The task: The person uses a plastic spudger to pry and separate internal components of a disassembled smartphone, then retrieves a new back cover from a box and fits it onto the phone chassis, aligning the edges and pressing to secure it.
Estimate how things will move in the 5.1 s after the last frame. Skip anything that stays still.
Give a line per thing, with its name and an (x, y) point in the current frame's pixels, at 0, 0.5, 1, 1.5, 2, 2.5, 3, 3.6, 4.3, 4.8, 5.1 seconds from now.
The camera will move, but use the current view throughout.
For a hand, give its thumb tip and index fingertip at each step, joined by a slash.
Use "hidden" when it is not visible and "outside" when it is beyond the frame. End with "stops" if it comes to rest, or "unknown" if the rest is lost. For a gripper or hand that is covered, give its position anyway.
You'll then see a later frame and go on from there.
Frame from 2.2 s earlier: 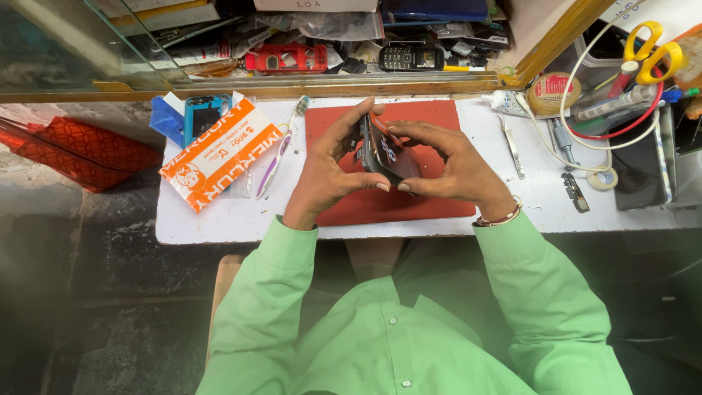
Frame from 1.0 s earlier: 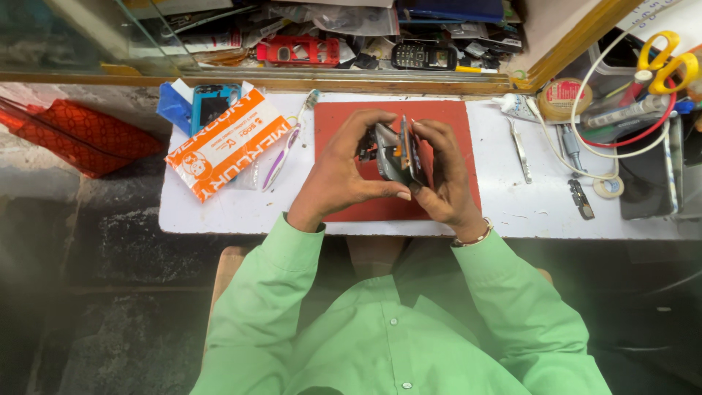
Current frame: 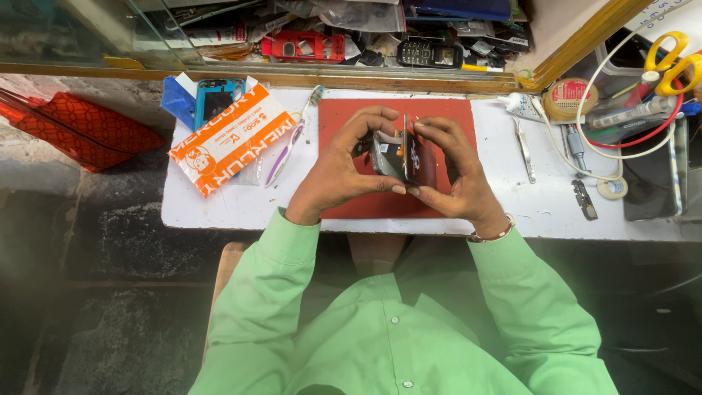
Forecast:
smartphone chassis with exposed battery: (388, 156) (397, 152) (394, 152) (393, 155) (399, 157) (398, 160) (392, 162) (386, 160) (388, 149) (427, 139) (418, 152)
black phone display panel: (415, 153) (421, 152) (420, 156) (421, 159) (426, 160) (429, 164) (429, 170) (413, 162) (399, 148) hidden hidden
left hand: (401, 192)/(394, 134) (417, 195)/(387, 89) (414, 201)/(389, 104) (415, 204)/(387, 106) (423, 206)/(393, 105) (422, 209)/(388, 109) (412, 211)/(377, 113) (409, 211)/(391, 123) (408, 169)/(386, 124) (374, 100)/(382, 78) (395, 111)/(394, 88)
right hand: (413, 193)/(416, 128) (421, 195)/(422, 130) (421, 197)/(415, 132) (422, 200)/(415, 136) (429, 202)/(419, 138) (431, 205)/(423, 140) (427, 208)/(421, 146) (413, 206)/(405, 147) (406, 174)/(395, 135) (434, 141)/(422, 128) (432, 143)/(414, 130)

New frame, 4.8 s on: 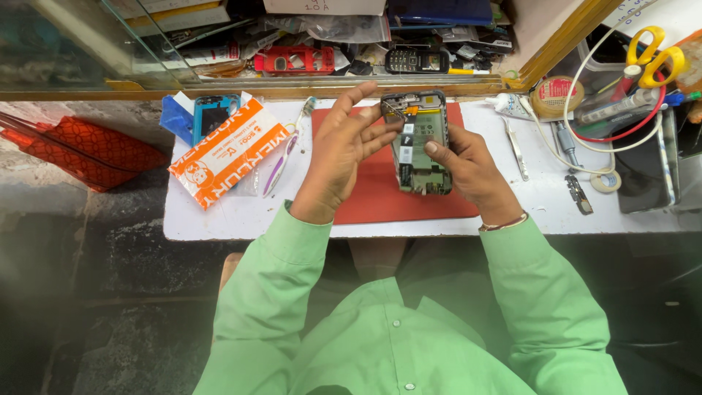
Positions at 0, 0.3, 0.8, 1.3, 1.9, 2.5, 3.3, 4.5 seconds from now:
smartphone chassis with exposed battery: (421, 143) (413, 156) (411, 159) (406, 164) (400, 162) (406, 154) (388, 157) (410, 186)
left hand: (367, 108)/(374, 86) (388, 117)/(386, 95) (383, 95)/(391, 114) (391, 106)/(388, 118) (377, 109)/(372, 126) (351, 164)/(356, 159) (389, 172)/(384, 162) (379, 212)/(377, 180)
right hand: (428, 145)/(417, 132) (426, 146)/(408, 134) (421, 146)/(403, 136) (411, 149)/(393, 140) (418, 153)/(401, 141) (442, 119)/(438, 103) (417, 151)/(406, 140) (447, 152)/(435, 143)

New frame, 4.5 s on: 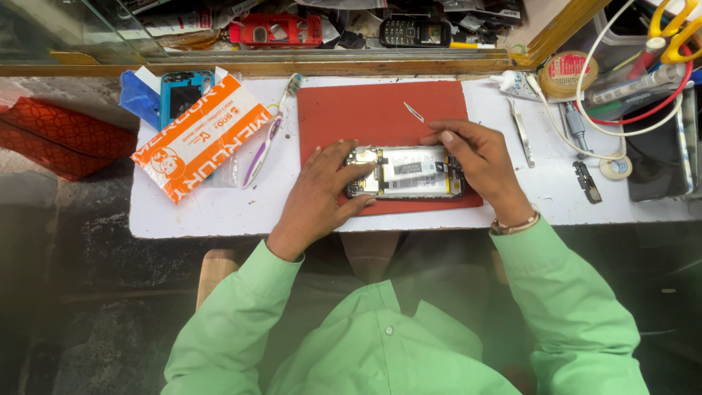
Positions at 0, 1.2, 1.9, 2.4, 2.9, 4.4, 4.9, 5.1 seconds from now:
left hand: (372, 201)/(369, 166) (376, 196)/(365, 157) (379, 197)/(383, 172) (381, 200)/(374, 162) (381, 200)/(376, 163) (381, 198)/(373, 159) (381, 198)/(381, 169) (381, 197)/(380, 169)
right hand: (444, 136)/(431, 126) (427, 177)/(431, 172) (413, 180)/(410, 170) (415, 178)/(412, 170) (416, 176)/(414, 169) (414, 174)/(412, 166) (410, 177)/(407, 169) (410, 178)/(408, 170)

